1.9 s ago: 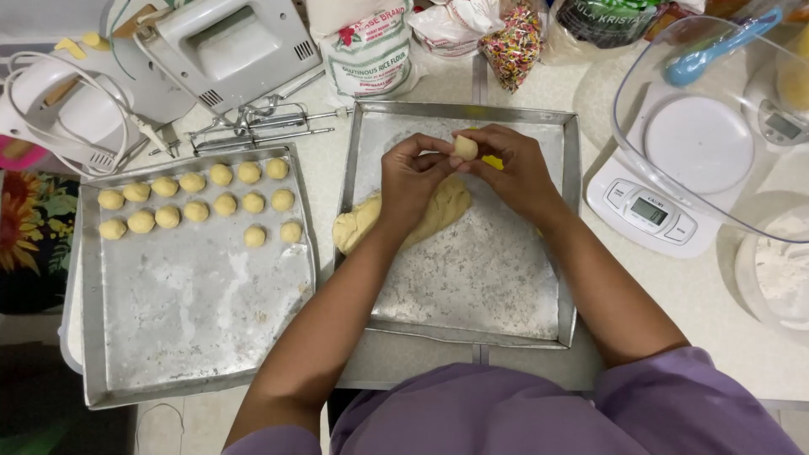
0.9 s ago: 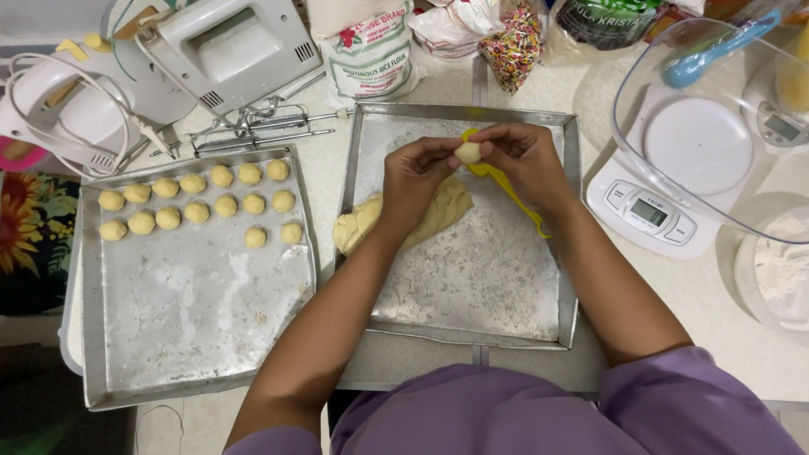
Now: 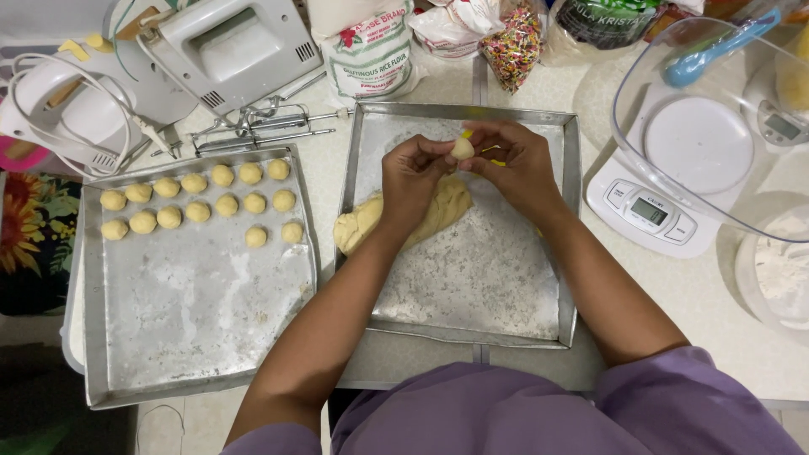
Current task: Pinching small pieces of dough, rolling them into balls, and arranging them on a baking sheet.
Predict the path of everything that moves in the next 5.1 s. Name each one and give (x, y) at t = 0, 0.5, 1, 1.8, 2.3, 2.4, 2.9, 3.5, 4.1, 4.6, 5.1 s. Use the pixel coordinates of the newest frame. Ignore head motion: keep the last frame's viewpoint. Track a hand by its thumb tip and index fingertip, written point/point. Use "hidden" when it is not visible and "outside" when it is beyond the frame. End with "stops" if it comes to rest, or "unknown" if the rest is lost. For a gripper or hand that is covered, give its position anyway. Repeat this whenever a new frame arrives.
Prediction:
right hand: (459, 166)/(466, 126) (462, 157)/(464, 130) (461, 153)/(460, 142) (468, 148)/(461, 151) (471, 145)/(465, 147) (472, 144)/(467, 147) (473, 141)/(466, 147) (463, 158)/(463, 139) (454, 166)/(457, 131) (468, 150)/(466, 138) (468, 148)/(471, 128)

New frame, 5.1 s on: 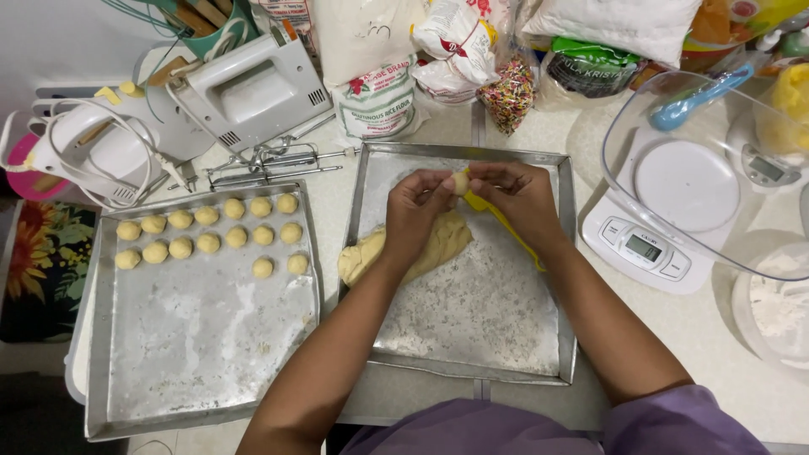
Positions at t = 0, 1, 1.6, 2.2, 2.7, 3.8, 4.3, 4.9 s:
round pale yellow dough ball: (459, 182) (437, 165) (214, 244) (237, 270) stops
yellow plastic spatula: (499, 216) (499, 216) (472, 208) (480, 209) (471, 201) (499, 204) (491, 197) (508, 199)
small scrap of dough: hidden (450, 199) (450, 199) (450, 199) (450, 199) (450, 199) (450, 199) (482, 182)
left hand: (454, 179)/(453, 175) (438, 168)/(434, 154) (215, 245)/(208, 241) (223, 271)/(223, 268) (464, 258)/(430, 206) (459, 242)/(454, 208) stops
right hand: (467, 187)/(470, 168) (461, 191)/(464, 157) (471, 204)/(464, 192) (473, 201)/(466, 189) (474, 201)/(449, 182) (510, 187)/(493, 169) (493, 197)/(483, 180) (510, 185)/(500, 182)

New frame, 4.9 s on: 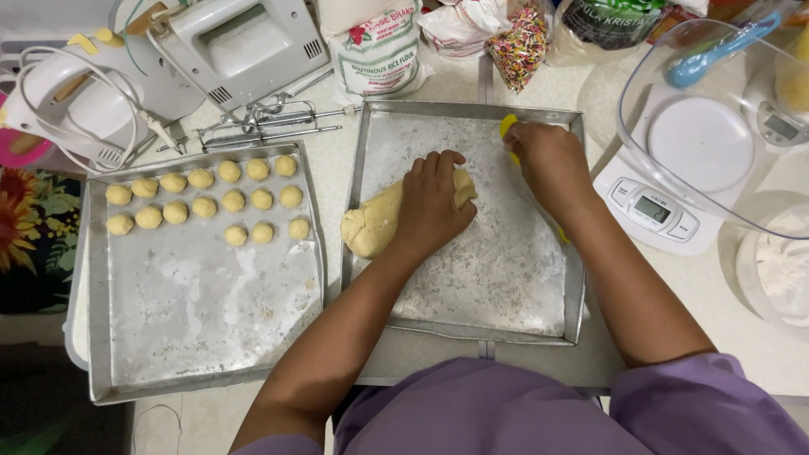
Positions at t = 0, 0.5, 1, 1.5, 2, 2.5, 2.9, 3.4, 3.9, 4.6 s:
yellow plastic spatula: (517, 159) (510, 200) (510, 200) (493, 183) (534, 224) (534, 224) (534, 224) (534, 224) (516, 183) (480, 179)
small scrap of dough: (489, 142) (519, 125) stops
left hand: (464, 205)/(459, 163) (464, 202)/(454, 166) (463, 198)/(456, 171) (458, 174)/(459, 163) (473, 200)/(446, 155) (463, 194)/(460, 184) (467, 192)/(458, 191) (476, 181)/(467, 151) (476, 183)/(468, 168) (475, 185)/(467, 176)
right hand: (519, 145)/(509, 143) (528, 119)/(525, 111) (519, 137)/(519, 132) (488, 194)/(498, 157) (450, 172)/(455, 166) (477, 155)/(474, 150) (462, 187)/(451, 157) (474, 160)/(467, 154) (504, 164)/(519, 136) (487, 171)/(481, 166)

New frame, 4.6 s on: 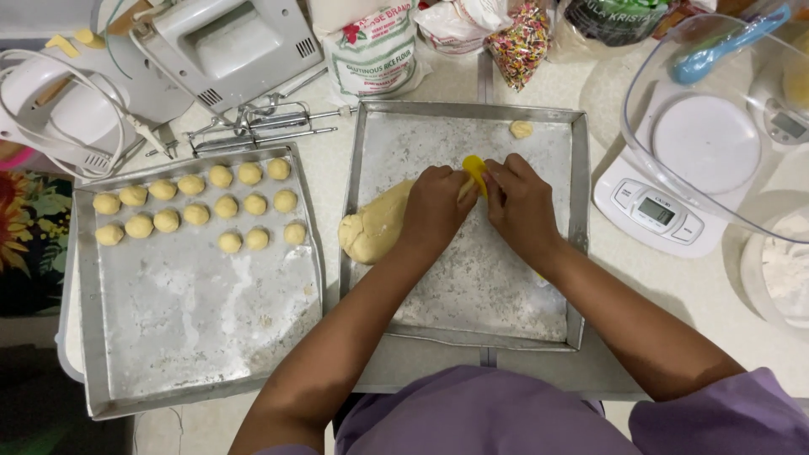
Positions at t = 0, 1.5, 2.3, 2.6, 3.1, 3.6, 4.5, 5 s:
yellow plastic spatula: (482, 185) (516, 247) stops
pale yellow dough piece: hidden (465, 173) (465, 167) (472, 161) (468, 158) (457, 159) (435, 157) (443, 141)
left hand: (475, 188)/(467, 179) (460, 187)/(461, 172) (474, 173)/(476, 143) (474, 169)/(465, 148) (466, 160)/(460, 150) (468, 159)/(470, 145) (438, 147)/(447, 157) (441, 146)/(443, 128)
right hand: (488, 176)/(482, 170) (474, 172)/(470, 164) (468, 164)/(457, 151) (466, 180)/(462, 150) (470, 160)/(467, 157) (472, 160)/(466, 146) (486, 167)/(492, 159) (462, 181)/(461, 175)

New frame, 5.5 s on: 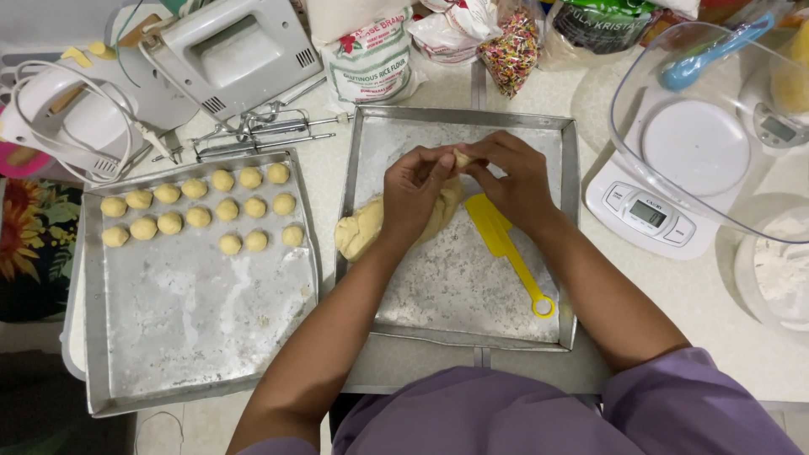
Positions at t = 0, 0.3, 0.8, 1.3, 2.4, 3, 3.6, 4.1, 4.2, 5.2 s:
left hand: (453, 155)/(454, 156) (465, 168)/(452, 150) (446, 157)/(447, 144) (464, 162)/(456, 144) (455, 159)/(450, 147) (461, 164)/(456, 134) (460, 167)/(456, 161) (459, 167)/(450, 159) (460, 167)/(450, 152) (460, 168)/(455, 158)
right hand: (463, 163)/(460, 146) (460, 159)/(459, 156) (459, 168)/(463, 145) (461, 160)/(463, 148) (474, 144)/(471, 139) (470, 158)/(468, 144) (474, 150)/(475, 143) (459, 169)/(458, 140) (459, 169)/(459, 141) (471, 158)/(472, 151)

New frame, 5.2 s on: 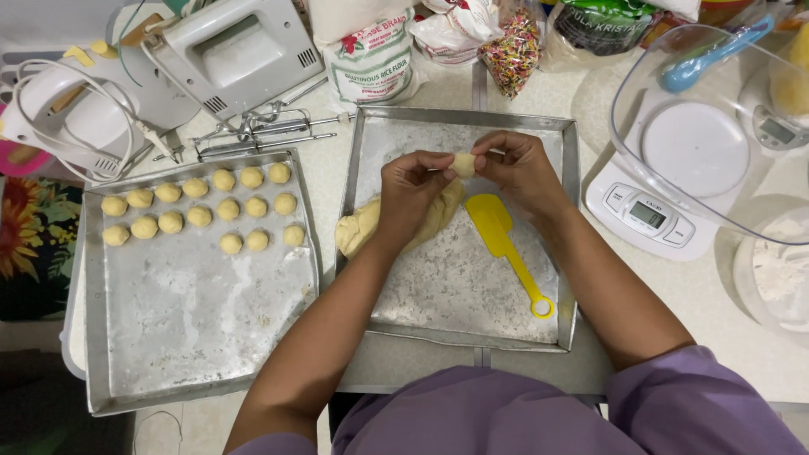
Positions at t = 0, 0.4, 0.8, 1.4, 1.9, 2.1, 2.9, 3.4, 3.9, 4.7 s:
pale yellow dough piece: (463, 163) (453, 155) (464, 159) (455, 171) (462, 159) (461, 159) (483, 150) (714, 145) stops
right hand: (472, 159)/(473, 151) (462, 162)/(455, 140) (463, 164)/(463, 146) (449, 183)/(447, 156) (456, 170)/(458, 140) (452, 174)/(456, 139) (475, 155)/(473, 143) (701, 166)/(713, 139) (521, 182)/(516, 174) (478, 191)/(473, 188)

